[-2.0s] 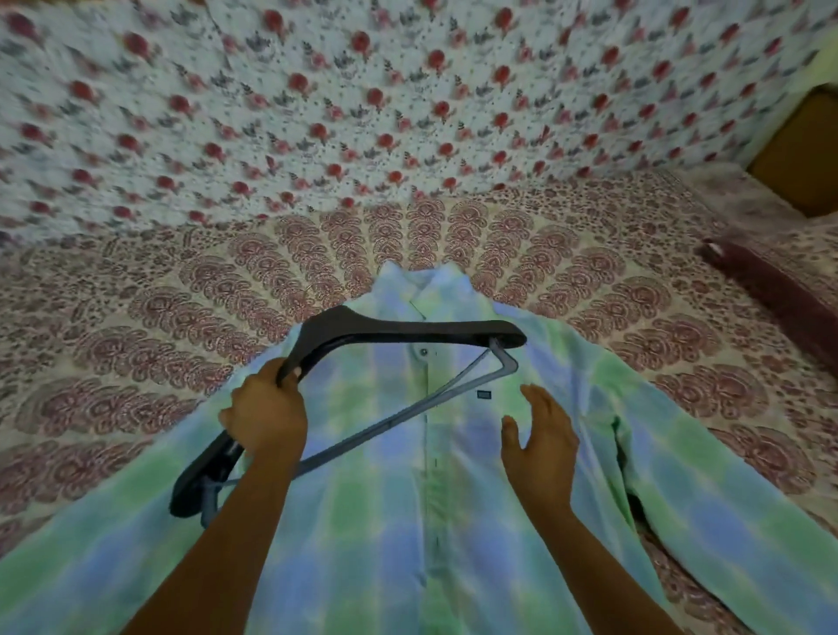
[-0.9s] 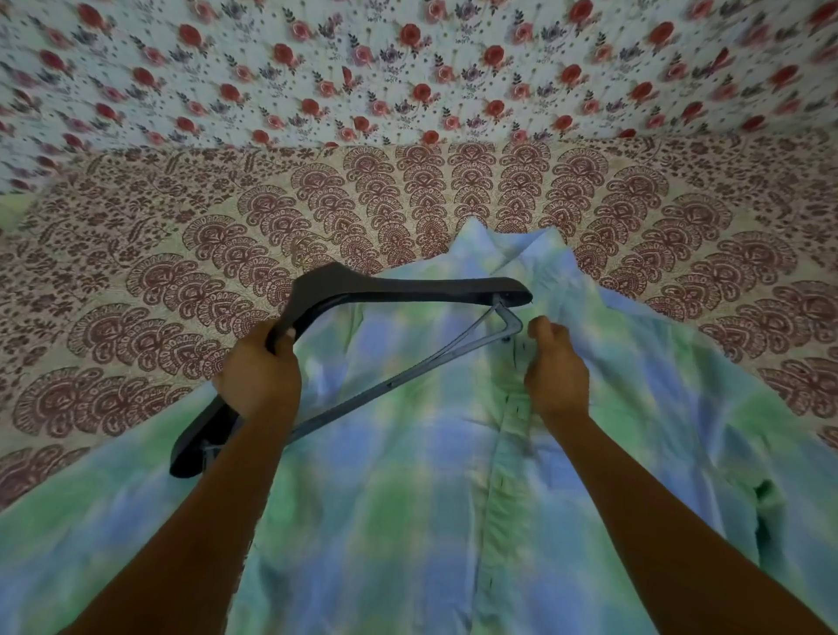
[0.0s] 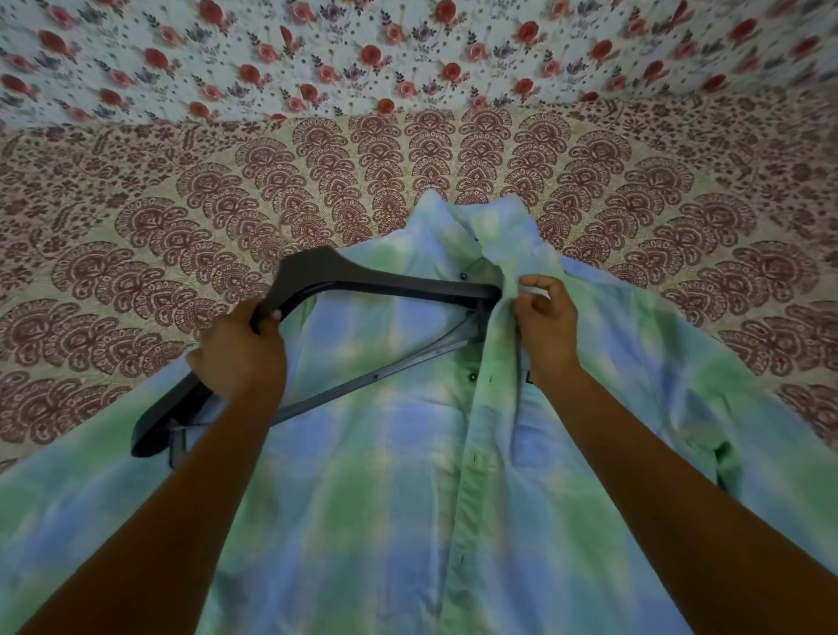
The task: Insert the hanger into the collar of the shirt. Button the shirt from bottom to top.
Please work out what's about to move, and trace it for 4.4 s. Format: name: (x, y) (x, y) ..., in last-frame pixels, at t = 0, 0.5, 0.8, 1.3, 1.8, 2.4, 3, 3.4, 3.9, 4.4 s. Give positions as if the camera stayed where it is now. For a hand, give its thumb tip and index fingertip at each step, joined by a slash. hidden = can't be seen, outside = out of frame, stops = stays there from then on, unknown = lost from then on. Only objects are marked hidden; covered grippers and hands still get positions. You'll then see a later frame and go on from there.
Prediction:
black clothes hanger: (319, 268) (454, 240) (469, 228) (492, 225) (502, 211) (494, 234) hidden hidden hidden hidden
green and blue plaid shirt: (471, 458) (477, 466) (481, 473) (476, 478) (479, 481) (448, 489) (459, 479) (455, 485) (464, 430) (473, 425)
left hand: (265, 311)/(262, 312) (429, 256)/(426, 245) (456, 234)/(453, 225) (464, 296)/(462, 304) (436, 270)/(450, 272) (363, 203)/(374, 216) (492, 270)/(481, 242) (464, 416)/(440, 383) outside outside
right hand: (517, 302)/(518, 285) (501, 287)/(496, 270) (552, 278)/(565, 242) (589, 249)/(588, 236) (594, 241)/(597, 228) (591, 257)/(592, 248) (533, 257)/(537, 239) (494, 465)/(496, 423) outside outside

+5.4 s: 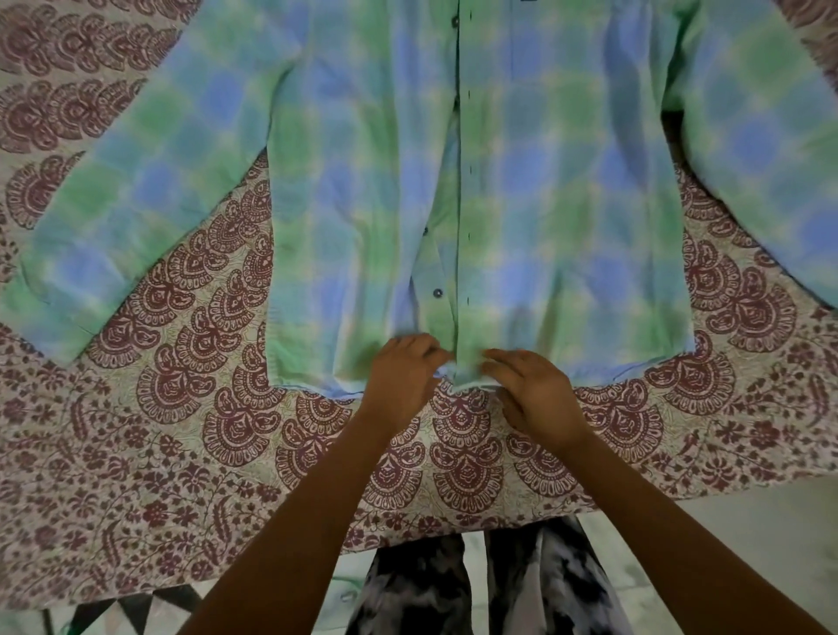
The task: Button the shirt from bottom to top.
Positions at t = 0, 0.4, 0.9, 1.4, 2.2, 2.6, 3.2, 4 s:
green and blue plaid shirt: (465, 118) (469, 115) (465, 131) (465, 158) (468, 169) (469, 168) (472, 172) (477, 176)
left hand: (436, 378)/(449, 358) (444, 407)/(456, 394) (452, 328)/(459, 324) (449, 330)/(450, 316) (451, 316)/(450, 315) (465, 310)/(468, 309) (467, 307)/(473, 304) (463, 311)/(479, 310)
right hand: (494, 384)/(483, 368) (496, 403)/(480, 382) (464, 362)/(484, 331) (483, 389)/(491, 353) (460, 335)/(478, 308) (486, 334)/(477, 316) (488, 329)/(482, 314) (475, 312)/(481, 308)

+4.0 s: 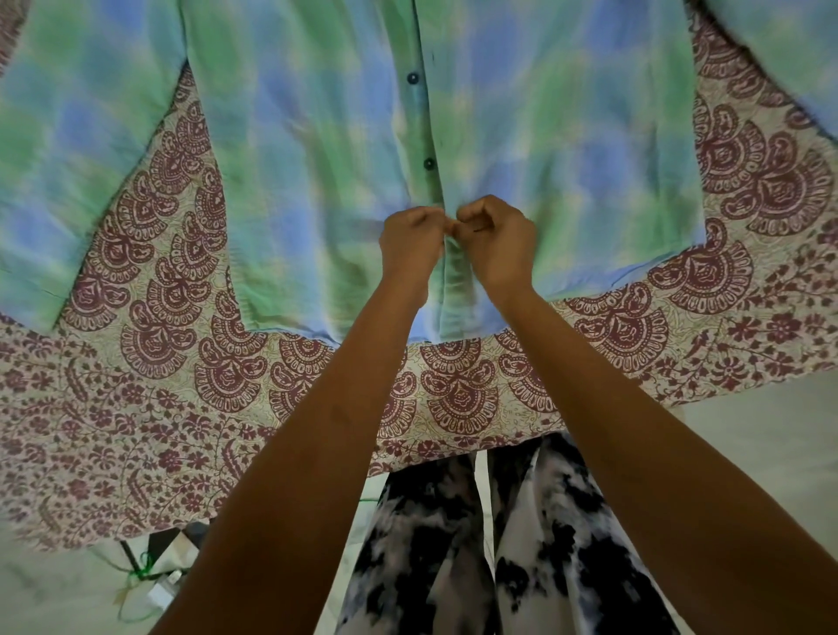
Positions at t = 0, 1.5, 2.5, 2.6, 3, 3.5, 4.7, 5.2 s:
green and blue plaid shirt: (432, 52) (427, 57) (427, 10) (427, 6) (430, 3) (435, 9) (434, 40) (427, 44)
left hand: (438, 226)/(453, 222) (441, 216)/(441, 214) (418, 163)/(424, 160) (418, 150)/(430, 149) (427, 145)/(435, 142) (440, 135)/(439, 129) (443, 139)/(442, 134) (434, 145)/(435, 135)
right hand: (452, 226)/(458, 221) (459, 221)/(456, 220) (463, 164)/(456, 162) (463, 165)/(451, 150) (463, 172)/(451, 146) (465, 170)/(455, 149) (454, 140)/(451, 143) (455, 143)/(449, 144)

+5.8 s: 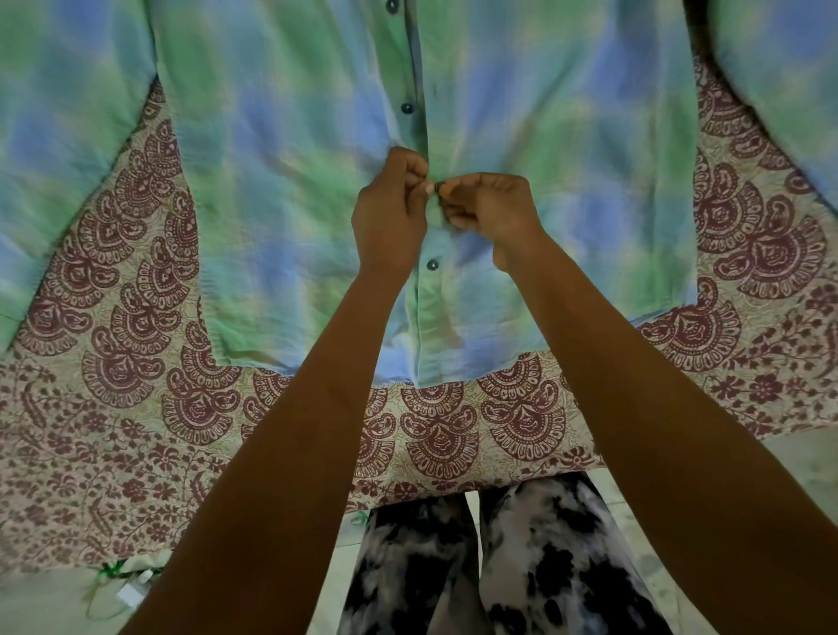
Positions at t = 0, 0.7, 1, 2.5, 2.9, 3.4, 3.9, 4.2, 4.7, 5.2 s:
green and blue plaid shirt: (426, 81) (420, 57) (422, 55) (424, 55) (428, 46) stops
left hand: (421, 185)/(420, 176) (382, 107)/(401, 88) (396, 104)/(393, 103) (396, 104)/(391, 100) (414, 94)/(418, 91) (416, 76)/(427, 77) (415, 79)/(425, 86) (415, 91)/(430, 92) (408, 106)/(426, 93) (431, 84)/(433, 88)
right hand: (444, 192)/(442, 191) (416, 131)/(429, 111) (446, 124)/(444, 104) (450, 117)/(438, 101) (450, 119)/(441, 102) (454, 119)/(447, 96) (454, 125)/(442, 94) (455, 106)/(434, 89) (440, 97)/(439, 89) (437, 90)/(432, 90)

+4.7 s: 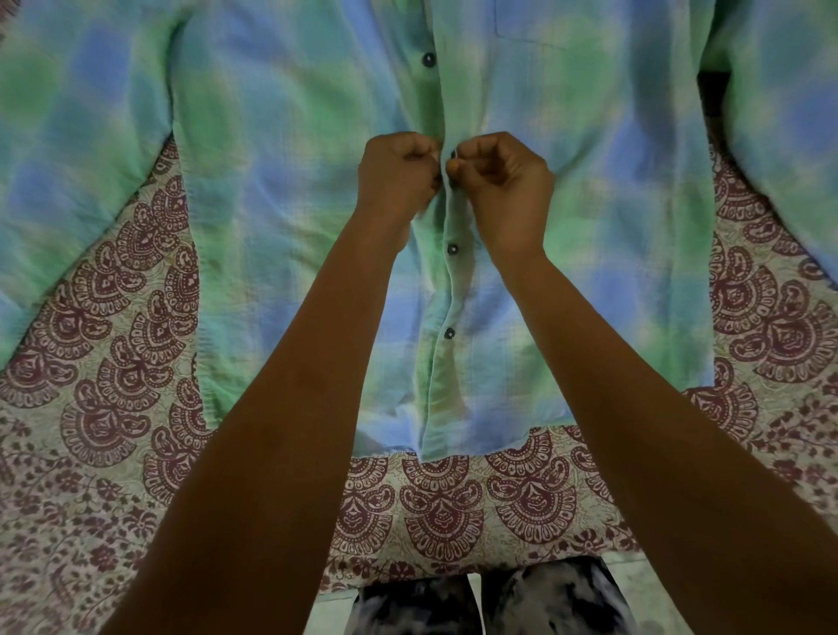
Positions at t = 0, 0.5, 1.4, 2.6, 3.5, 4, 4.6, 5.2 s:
green and blue plaid shirt: (450, 118) (451, 122) (453, 125) (448, 141) (450, 140) (445, 144) (437, 144) (446, 147)
left hand: (425, 177)/(444, 169) (449, 159)/(451, 164) (435, 166)/(439, 166) (420, 68)/(425, 68) (427, 54)/(442, 47) (426, 70)/(442, 51) (443, 43)/(440, 40) (435, 60)/(433, 50)
right hand: (458, 173)/(457, 165) (456, 166)/(450, 165) (461, 174)/(454, 180) (454, 68)/(448, 67) (470, 69)/(450, 59) (444, 70)/(451, 59) (448, 60)/(447, 49) (454, 62)/(446, 57)

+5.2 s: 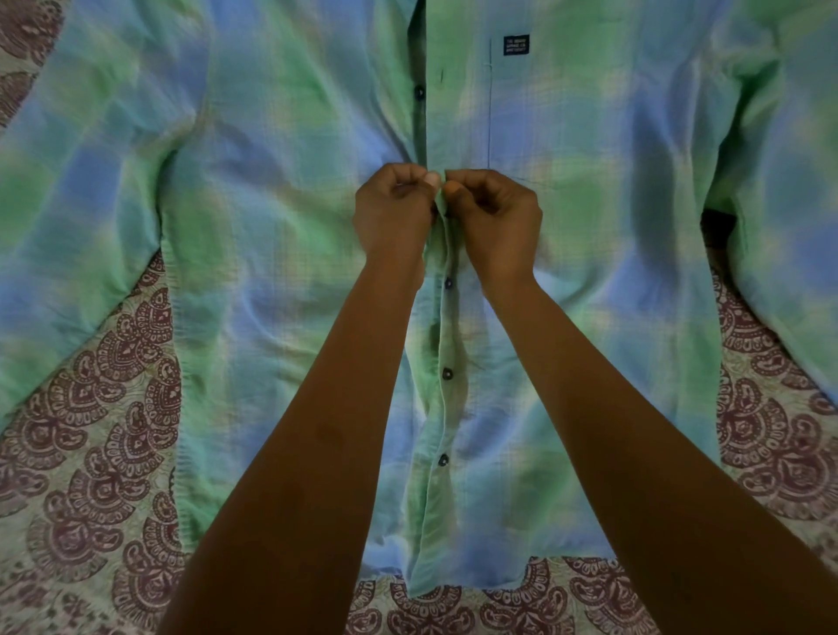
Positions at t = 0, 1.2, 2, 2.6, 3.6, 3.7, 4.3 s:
left hand: (433, 184)/(431, 180) (391, 124)/(400, 110) (410, 80)/(404, 80) (430, 76)/(436, 65) (442, 80)/(437, 77) (437, 80)/(434, 77) (436, 85)/(436, 81)
right hand: (452, 189)/(444, 183) (446, 136)/(443, 112) (448, 103)/(438, 87) (453, 89)/(441, 77) (449, 95)/(449, 89) (448, 91)/(448, 88) (457, 75)/(448, 92)

